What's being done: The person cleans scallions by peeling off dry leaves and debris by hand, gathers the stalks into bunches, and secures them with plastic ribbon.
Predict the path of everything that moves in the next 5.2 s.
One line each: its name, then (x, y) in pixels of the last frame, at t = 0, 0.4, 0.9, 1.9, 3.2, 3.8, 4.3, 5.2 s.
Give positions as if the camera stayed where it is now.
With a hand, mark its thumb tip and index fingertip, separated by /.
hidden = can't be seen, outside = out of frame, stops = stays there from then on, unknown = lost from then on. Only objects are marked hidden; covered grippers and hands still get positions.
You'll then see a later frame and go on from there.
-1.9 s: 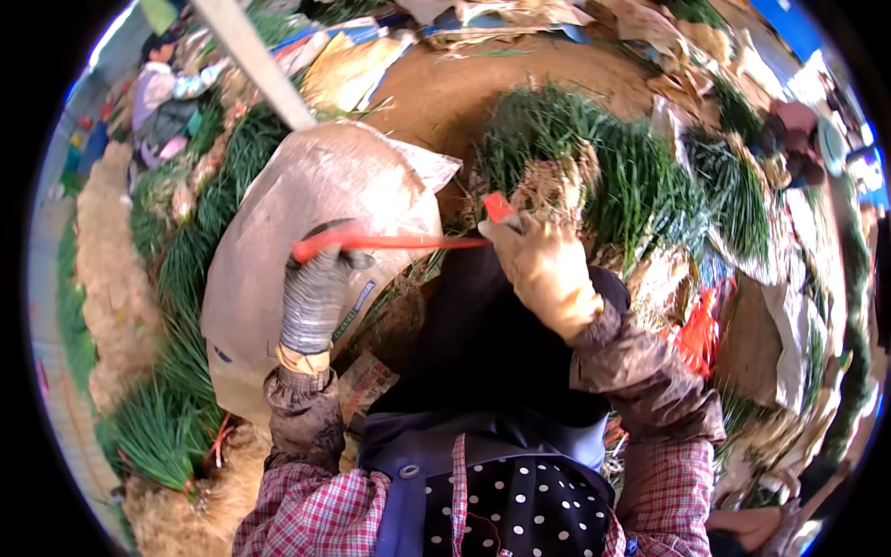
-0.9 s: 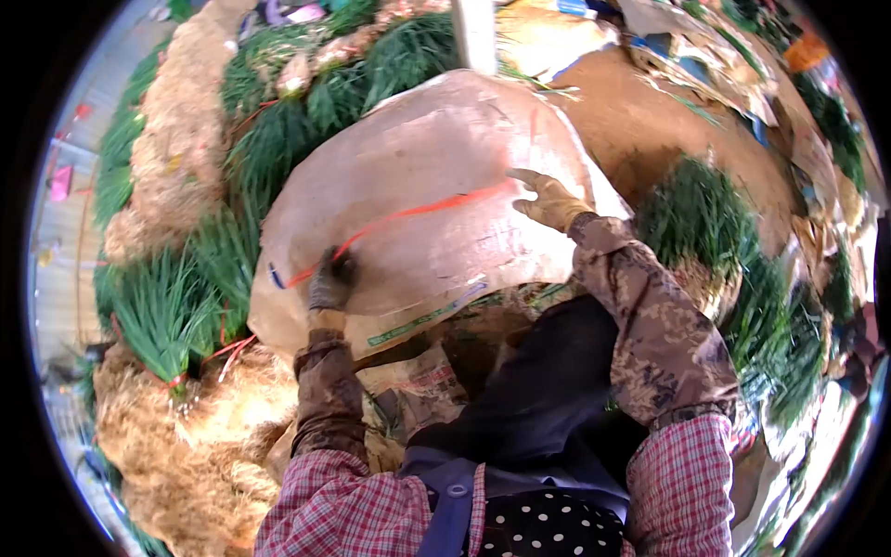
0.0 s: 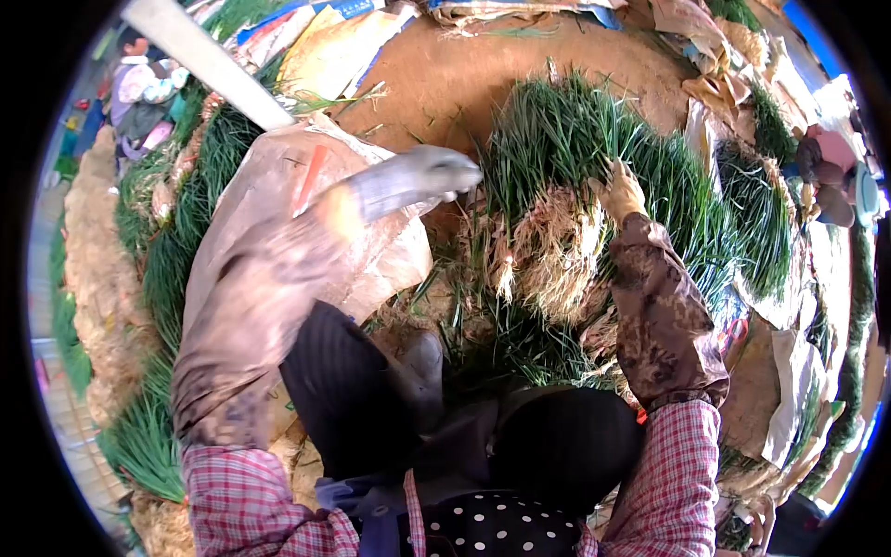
large pile of uncleaned scallions: (551, 188) (548, 191) (549, 189) (606, 193) (602, 202) (623, 214) (623, 213) (612, 227)
left hand: (475, 180)/(473, 180) (501, 211)/(464, 199) (505, 191)/(492, 186) (598, 171)/(590, 162) (599, 181)/(563, 155) (594, 168)/(568, 137) (611, 200)/(603, 198) (603, 258)/(602, 261)
right hand: (590, 180)/(619, 158) (580, 207)/(589, 194) (574, 201)/(590, 192) (608, 230)/(638, 209) (606, 257)/(609, 231) (641, 249)/(649, 225) (628, 241)/(634, 219) (589, 354)/(594, 339)

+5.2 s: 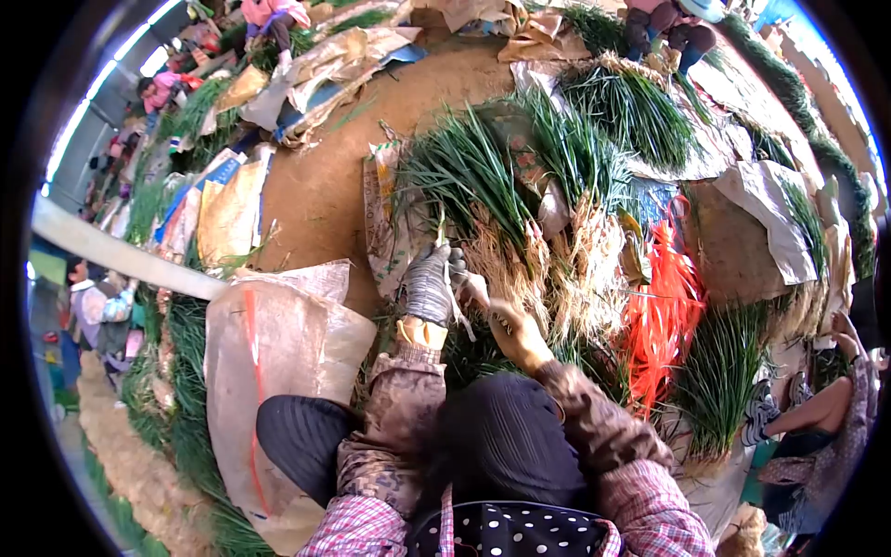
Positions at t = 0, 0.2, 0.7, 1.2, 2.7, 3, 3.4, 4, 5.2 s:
single scallion stalk: (441, 230) (477, 211) (567, 148) hidden hidden hidden hidden hidden hidden
bunch of cleaned scallions: hidden hidden hidden hidden hidden hidden hidden (503, 243) (474, 255)
left hand: (445, 244)/(448, 247) (485, 229)/(491, 224) (559, 203)/(543, 185) (466, 304)/(464, 297) (480, 270)/(481, 265) (476, 275)/(479, 270) (477, 273)/(479, 266) (516, 296)/(519, 303) (485, 289)/(495, 300)
right hand: (496, 321)/(490, 307) (546, 385)/(544, 375) (555, 372)/(550, 361) (557, 274)/(561, 263) (590, 357)/(599, 363) (596, 425)/(607, 415) (517, 204)/(528, 202) (509, 286)/(515, 281) (522, 299)/(522, 302)

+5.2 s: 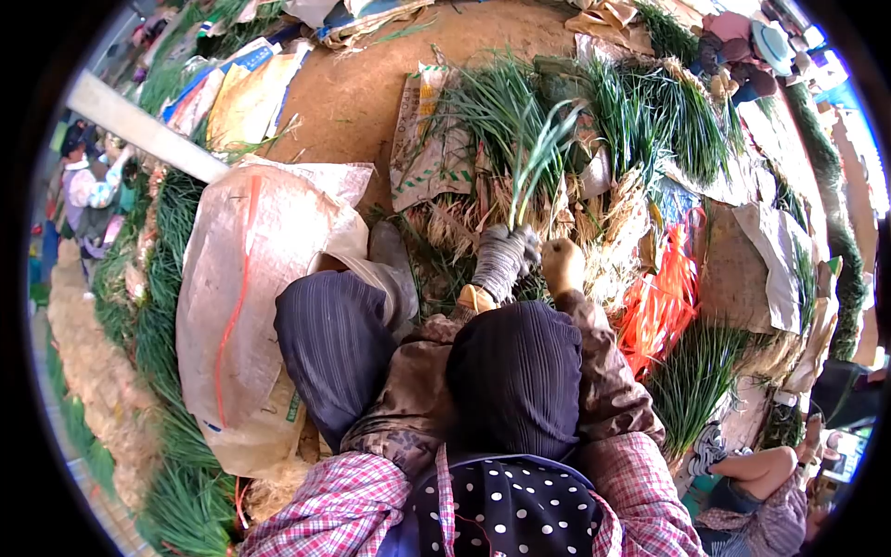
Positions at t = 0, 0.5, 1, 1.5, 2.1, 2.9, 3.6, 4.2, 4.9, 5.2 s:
bunch of cleaned scallions: (523, 188) (494, 193) (509, 198) (483, 194) (503, 202) (495, 199) (494, 200) (489, 200) (516, 203) (519, 208)
left hand: (525, 224)/(531, 237) (528, 224)/(527, 233) (530, 237)/(526, 246) (514, 223)/(512, 230) (527, 246)/(520, 248) (528, 240)/(522, 245) (528, 245)/(523, 245) (522, 239)/(519, 237) (542, 250)/(536, 248) (528, 266)/(521, 267)
right hand: (547, 247)/(545, 251) (561, 195)/(572, 201) (538, 209)/(536, 212) (556, 226)/(566, 225) (525, 224)/(526, 224) (557, 179)/(570, 183) (555, 236)/(567, 226) (578, 398)/(586, 398) (538, 227)/(543, 230) (551, 245)/(551, 248)

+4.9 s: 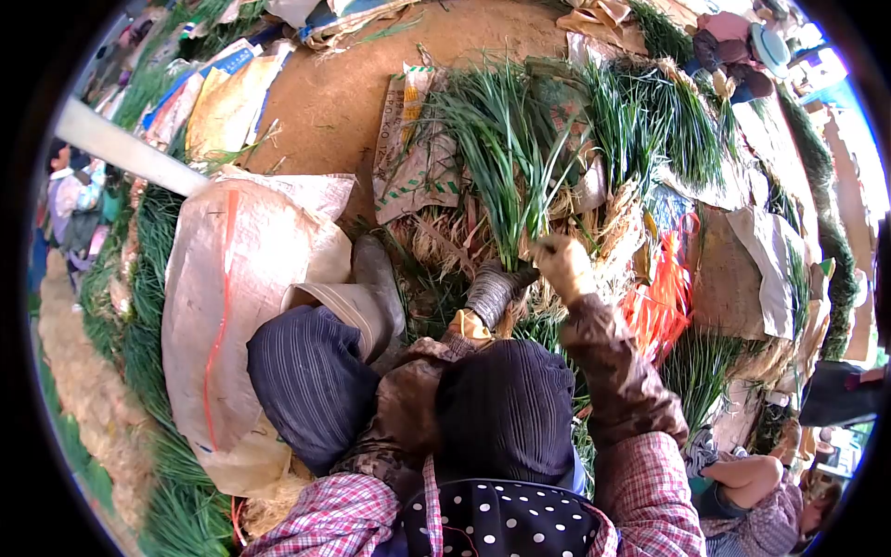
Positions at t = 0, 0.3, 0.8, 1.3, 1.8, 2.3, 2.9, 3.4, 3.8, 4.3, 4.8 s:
bunch of cleaned scallions: (507, 220) (510, 224) (497, 208) (505, 224) (466, 204) (500, 229) (475, 221) (450, 196) (472, 232) (475, 227) (499, 238)
left hand: (535, 272)/(528, 268) (519, 285)/(512, 286) (528, 249)/(524, 252) (539, 269)/(537, 263) (518, 242)/(520, 237) (528, 270)/(521, 272) (510, 255)/(505, 259) (472, 246)/(469, 238) (504, 267)/(501, 262) (514, 262)/(510, 264) (531, 281)/(527, 268)
right hand: (530, 247)/(535, 248) (543, 264)/(543, 265) (516, 335)/(527, 346) (558, 278)/(561, 282) (552, 237)/(559, 228) (532, 291)/(531, 286) (517, 270)/(515, 271) (546, 253)/(537, 256) (520, 309)/(510, 297) (543, 270)/(547, 272) (528, 256)/(517, 259)

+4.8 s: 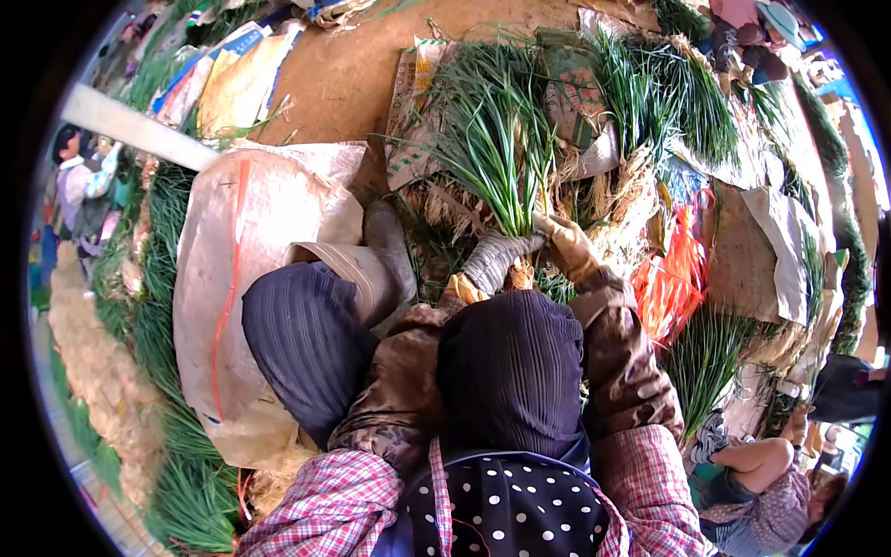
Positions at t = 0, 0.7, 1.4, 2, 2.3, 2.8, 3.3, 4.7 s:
bunch of cleaned scallions: (510, 195) (508, 203) (456, 180) (400, 128) (383, 147) (481, 189) (483, 188) (444, 166)
left hand: (542, 238)/(539, 227) (542, 249)/(534, 240) (517, 207)/(517, 188) (417, 144)/(431, 97) (445, 153)/(448, 140) (526, 221)/(522, 221) (521, 229)/(509, 231) (495, 194)/(493, 186)
right hand: (539, 214)/(528, 220) (543, 284)/(549, 283) (572, 381)/(576, 381) (562, 270)/(565, 272) (577, 212)/(578, 213) (548, 227)/(553, 228) (525, 204)/(523, 206) (611, 157)/(616, 153)

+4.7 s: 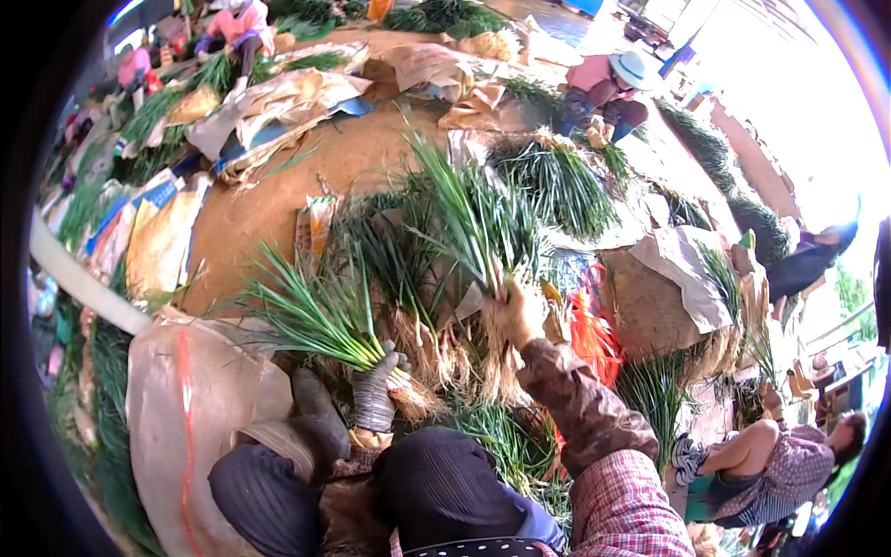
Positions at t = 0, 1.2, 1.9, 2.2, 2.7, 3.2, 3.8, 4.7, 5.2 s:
bunch of cleaned scallions: (348, 341) (395, 350) (419, 358) (418, 359) (395, 363) (389, 362) (369, 361) (380, 362) (384, 373)
left hand: (395, 357)/(392, 349) (432, 375)/(426, 364) (453, 394)/(457, 392) (447, 394)/(452, 389) (426, 383)/(432, 376) (424, 388)/(421, 391) (410, 380)/(405, 370) (406, 385)/(412, 384) (407, 401)/(417, 400)
right hand: (488, 289)/(493, 283) (494, 338)/(494, 337) (483, 362)/(487, 367) (472, 371)/(474, 372) (457, 397)/(458, 395) (416, 350)/(414, 353) (444, 355)/(455, 349) (419, 352)/(412, 358) (409, 362)/(403, 370)

